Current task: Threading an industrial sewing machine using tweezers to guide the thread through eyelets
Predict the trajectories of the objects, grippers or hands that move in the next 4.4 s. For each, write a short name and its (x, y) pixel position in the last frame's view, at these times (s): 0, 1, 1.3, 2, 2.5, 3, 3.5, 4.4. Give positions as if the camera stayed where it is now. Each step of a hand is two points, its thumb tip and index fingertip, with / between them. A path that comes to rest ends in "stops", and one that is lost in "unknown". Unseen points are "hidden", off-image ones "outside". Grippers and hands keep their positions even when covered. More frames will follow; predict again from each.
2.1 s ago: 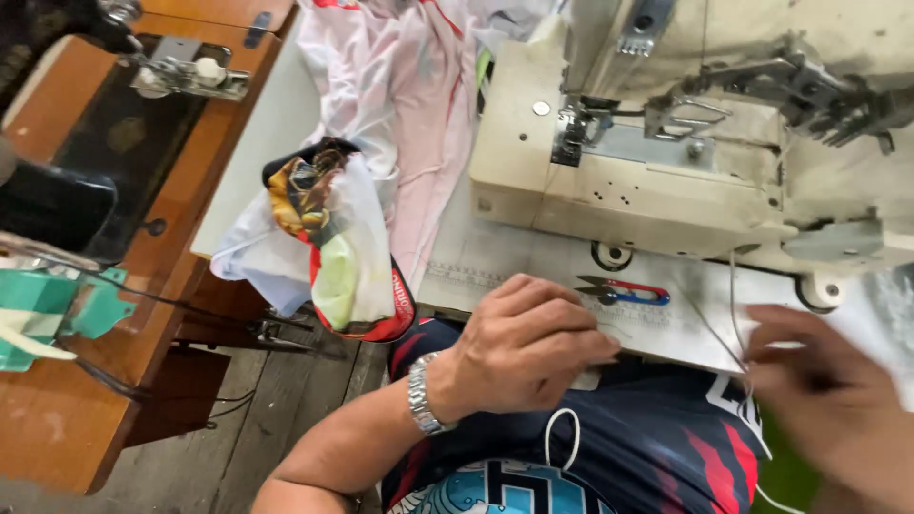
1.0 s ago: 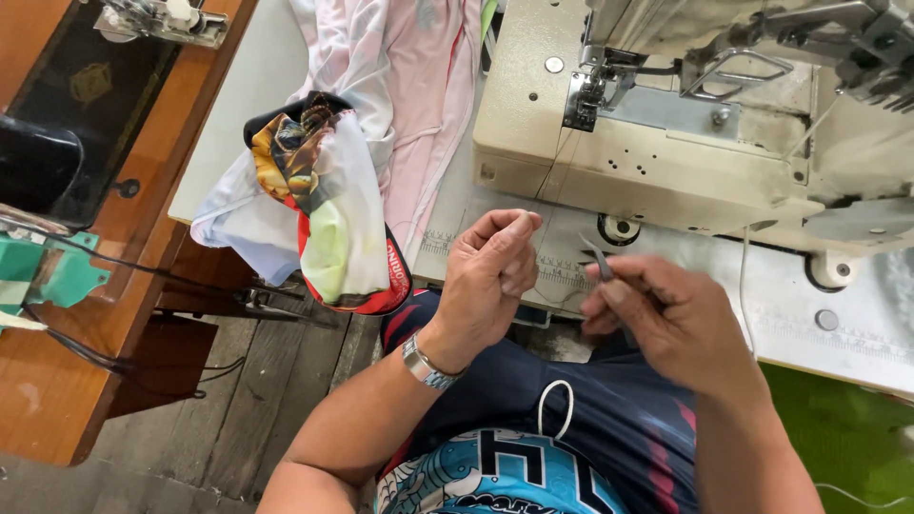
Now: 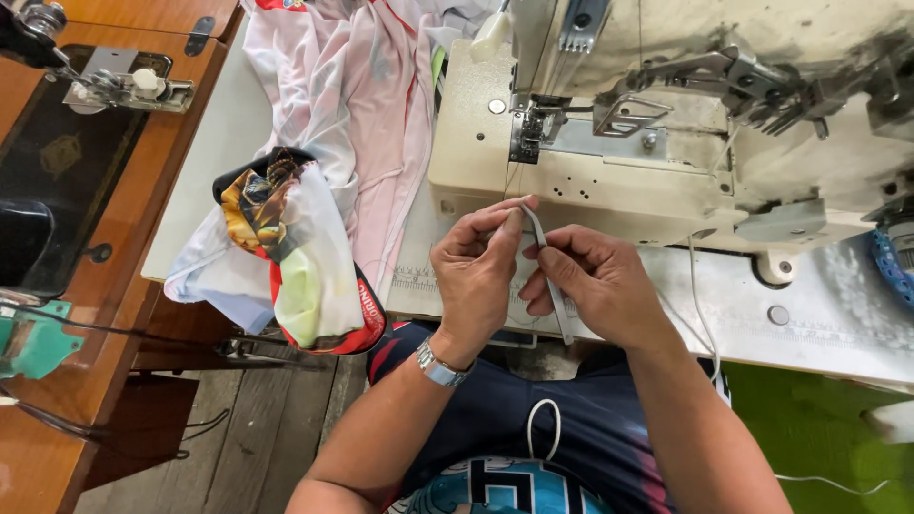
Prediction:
curved metal tweezers: (551, 278) (547, 274) (568, 250) (564, 237) (561, 236) (558, 233) (733, 188) (558, 158)
thin dark sewing thread: (508, 178) (512, 179) (512, 182) (505, 185) (505, 186) (507, 184) (508, 201) (506, 204)
left hand: (521, 214)/(517, 219) (512, 211)/(506, 223) (533, 218)/(531, 225) (527, 215)/(531, 218) (529, 212)/(532, 214) (527, 211)/(530, 213) (468, 212)/(479, 184) (475, 147)/(528, 131)
right hand: (539, 252)/(527, 256) (539, 246)/(521, 253) (564, 245)/(552, 249) (569, 249)/(555, 242) (566, 249)/(552, 239) (564, 243)/(552, 236) (733, 211)/(724, 212) (581, 172)/(579, 185)

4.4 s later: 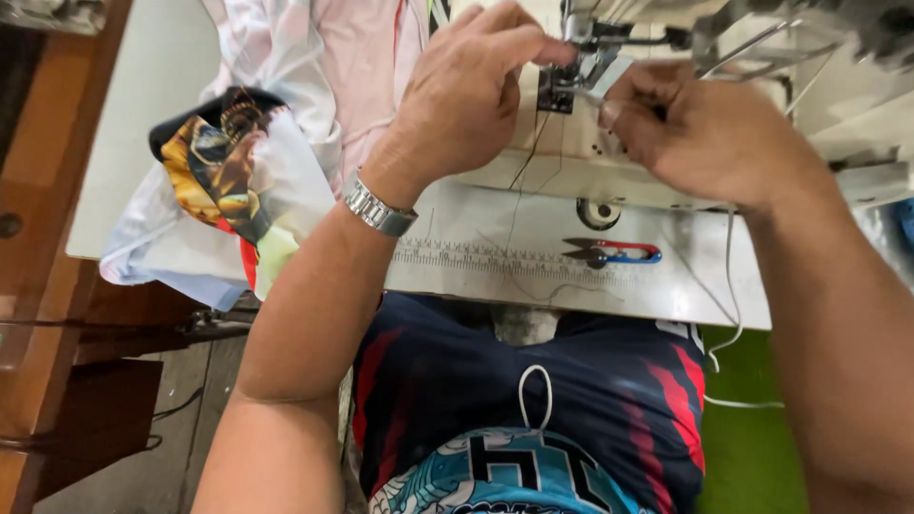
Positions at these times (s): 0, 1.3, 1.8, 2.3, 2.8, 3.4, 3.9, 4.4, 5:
left hand: (491, 83)/(563, 62) outside (485, 74)/(560, 58) (478, 80)/(559, 62) (476, 76)/(515, 24) (472, 79)/(520, 29) stops
right hand: (624, 118)/(617, 134) (630, 116)/(633, 142) (623, 114)/(635, 137) (623, 117)/(648, 152) (626, 115)/(638, 148) (625, 118)/(650, 167) (627, 115)/(656, 169) (628, 115)/(642, 141) (629, 117)/(636, 144)

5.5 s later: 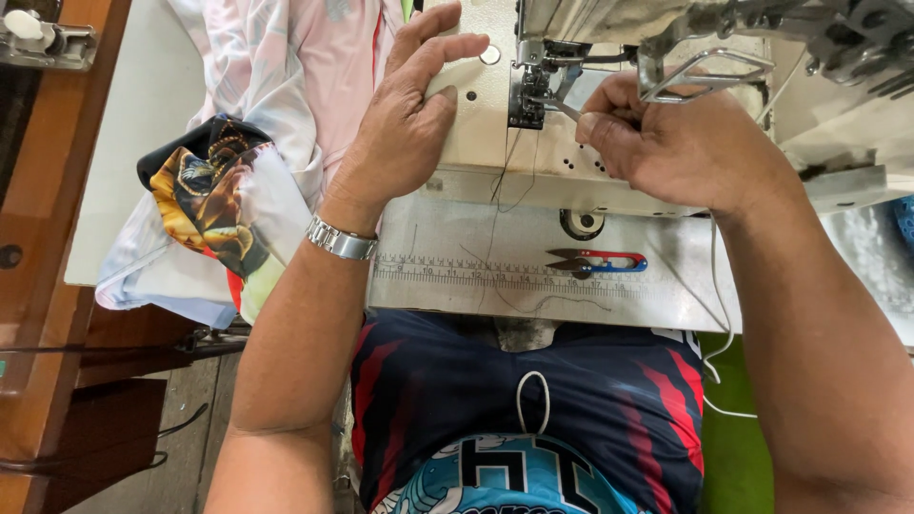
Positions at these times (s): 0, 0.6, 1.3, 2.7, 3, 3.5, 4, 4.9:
left hand: (439, 96)/(486, 48) (438, 96)/(487, 48) (440, 96)/(487, 47) (441, 96)/(488, 48) (440, 96)/(489, 50) (437, 97)/(484, 51) (437, 94)/(486, 51) (432, 118)/(518, 86)
right hand: (598, 127)/(609, 158) (594, 124)/(601, 153) (590, 120)/(602, 151) (588, 125)/(609, 143) (593, 125)/(607, 149) (574, 125)/(592, 154) (588, 127)/(609, 156) (659, 75)/(658, 89)

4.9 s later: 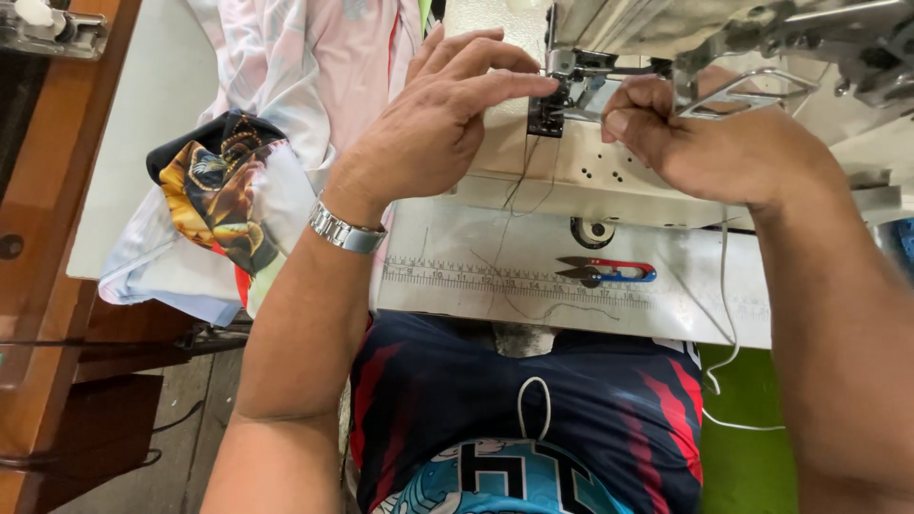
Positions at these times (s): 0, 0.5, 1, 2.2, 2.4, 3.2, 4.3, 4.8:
curved metal tweezers: (588, 116) (588, 115) (578, 115) (582, 111) (583, 109) (581, 128) (547, 135) (546, 133)
left hand: (460, 118)/(550, 90) (469, 62)/(483, 3) (432, 48)/(442, 8) (437, 50)/(448, 13) (437, 47)/(449, 10) (457, 67)/(471, 68) (511, 119)/(490, 137) (513, 117)/(488, 134)
right hand: (686, 85)/(685, 98) (620, 121)/(633, 159) (676, 82)/(683, 81) (685, 94)/(676, 104) (663, 104)/(675, 100) (608, 131)/(605, 141) (573, 136)/(564, 142) (567, 137)/(566, 148)

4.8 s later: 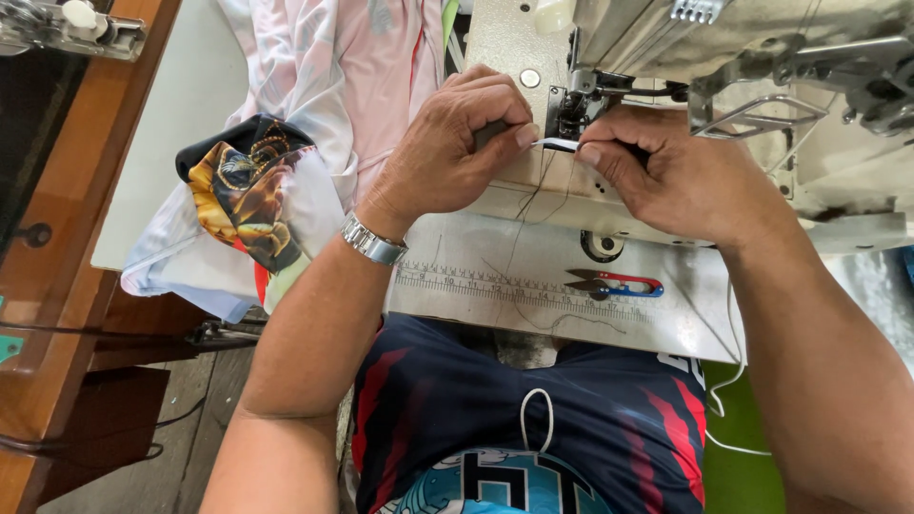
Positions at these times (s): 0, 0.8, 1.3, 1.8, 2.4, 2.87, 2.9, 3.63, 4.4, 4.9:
curved metal tweezers: (566, 144) (609, 136) (607, 135) (614, 190) (584, 229) (567, 252) (562, 250) (573, 268) stops
red and blue thread snips: (617, 286) (617, 286) (617, 286) (617, 286) (617, 286) (617, 286) (617, 286) (613, 298) (613, 366) (569, 351)
thin dark sewing thread: (536, 186) (535, 187) (536, 186) (517, 248) (537, 214) (552, 188) (552, 188) (537, 201) stops
left hand: (538, 127)/(513, 143) (529, 115)/(541, 127) (516, 148)/(563, 117) (563, 209)/(595, 165) (593, 334)/(609, 344) (577, 347)/(589, 350) (574, 344)/(586, 345) (556, 323)/(563, 324) (553, 303)/(559, 303) (561, 316)/(568, 314)
right hand: (586, 149)/(584, 160) (640, 141)/(644, 163) (638, 137)/(652, 161) (637, 203)/(637, 210) (650, 272)/(641, 265) (596, 259)/(589, 263) (593, 258)/(586, 261) (608, 312)/(609, 311) (628, 359)/(608, 326) (594, 331)/(544, 356)

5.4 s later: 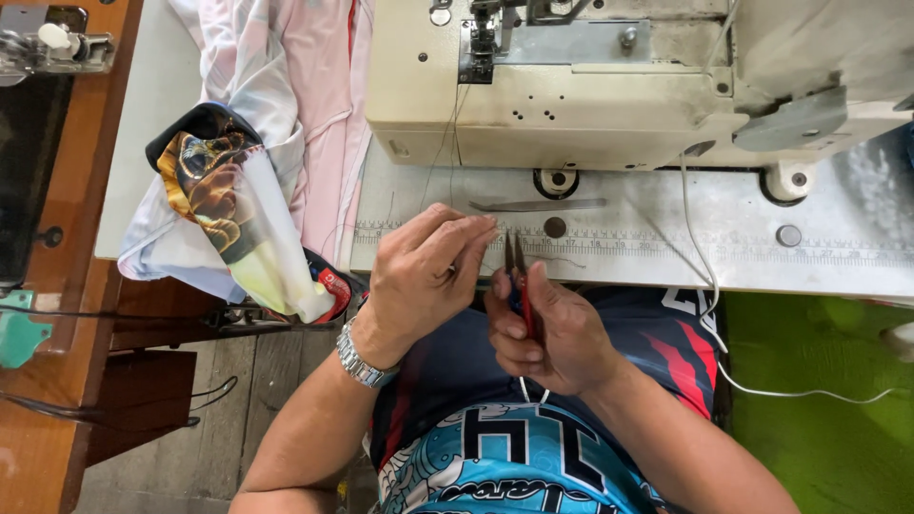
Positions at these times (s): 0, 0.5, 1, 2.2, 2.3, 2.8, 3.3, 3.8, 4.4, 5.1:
curved metal tweezers: (536, 204) (536, 204) (536, 204) (555, 187) (552, 188) (574, 198) (514, 191) (498, 188) (497, 184) (655, 115)
red and blue thread snips: (518, 283) (520, 267) (571, 226) (589, 246) stops
thin dark sewing thread: (453, 131) (457, 129) (454, 134) (400, 58) (405, 59) (408, 60) (456, 124) (451, 121) (453, 119) (449, 133)
left hand: (491, 228)/(495, 226) (501, 235)/(503, 233) (462, 212)/(465, 205) (381, 184)/(416, 234) (392, 178)/(422, 225) (433, 176)/(446, 208) (442, 170)/(457, 166) (457, 169)/(459, 158) (468, 166)/(471, 160) (315, 149)/(333, 118)
right hand: (542, 258)/(499, 290) (538, 247)/(505, 281) (576, 234)/(579, 212) (547, 206)/(547, 196) (552, 204)/(553, 195) (567, 212)/(568, 198) (518, 212)/(516, 199) (495, 215)/(501, 191) (497, 208)/(503, 191) (666, 138)/(666, 121)

